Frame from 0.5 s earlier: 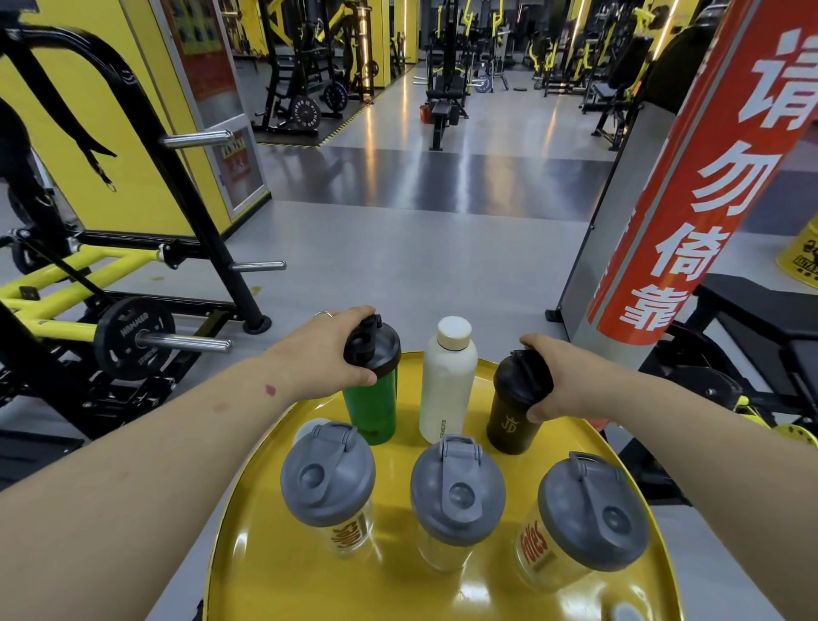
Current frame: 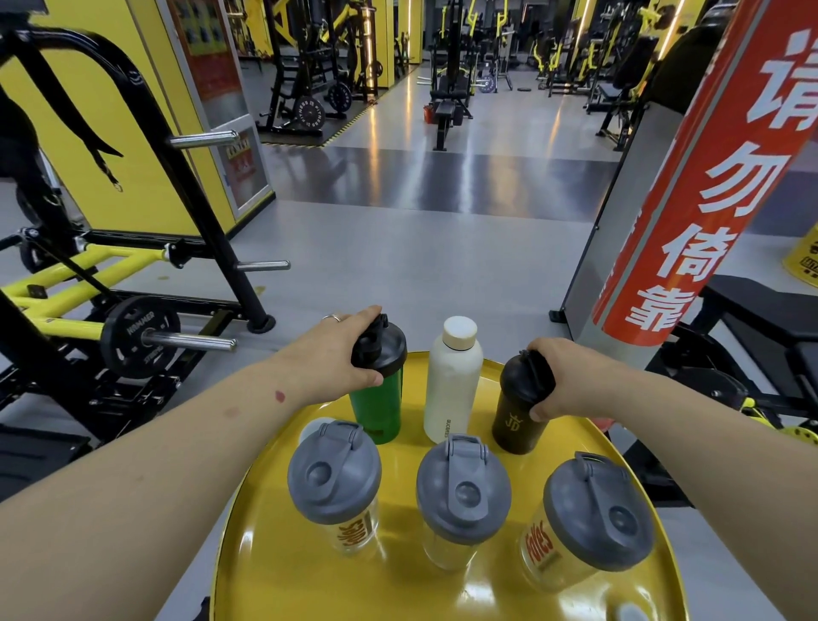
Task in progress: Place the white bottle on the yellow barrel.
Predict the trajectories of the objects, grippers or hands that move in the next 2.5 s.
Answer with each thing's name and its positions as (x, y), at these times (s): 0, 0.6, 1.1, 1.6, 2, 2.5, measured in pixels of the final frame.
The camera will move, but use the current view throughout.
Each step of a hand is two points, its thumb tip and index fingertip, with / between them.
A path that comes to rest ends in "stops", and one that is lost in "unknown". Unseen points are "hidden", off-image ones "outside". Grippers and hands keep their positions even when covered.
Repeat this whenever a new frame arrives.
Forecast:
clear shaker bottle with gray lid and red lettering: (582, 525) (582, 525) (582, 525) (582, 525) (582, 525) (550, 494)
clear shaker bottle with gray lid and red-yellow logo: (340, 487) (340, 487) (340, 487) (334, 511) (330, 553) (330, 553)
left hand: (383, 376)/(378, 300) (390, 376)/(370, 292) (345, 557)/(374, 423) (353, 530)/(365, 408) (408, 549)/(409, 389) (458, 545)/(473, 449)
right hand: (530, 419)/(526, 363) (525, 414)/(530, 333) (459, 500)/(453, 413) (473, 552)/(434, 450) (508, 561)/(483, 392) (587, 558)/(548, 434)

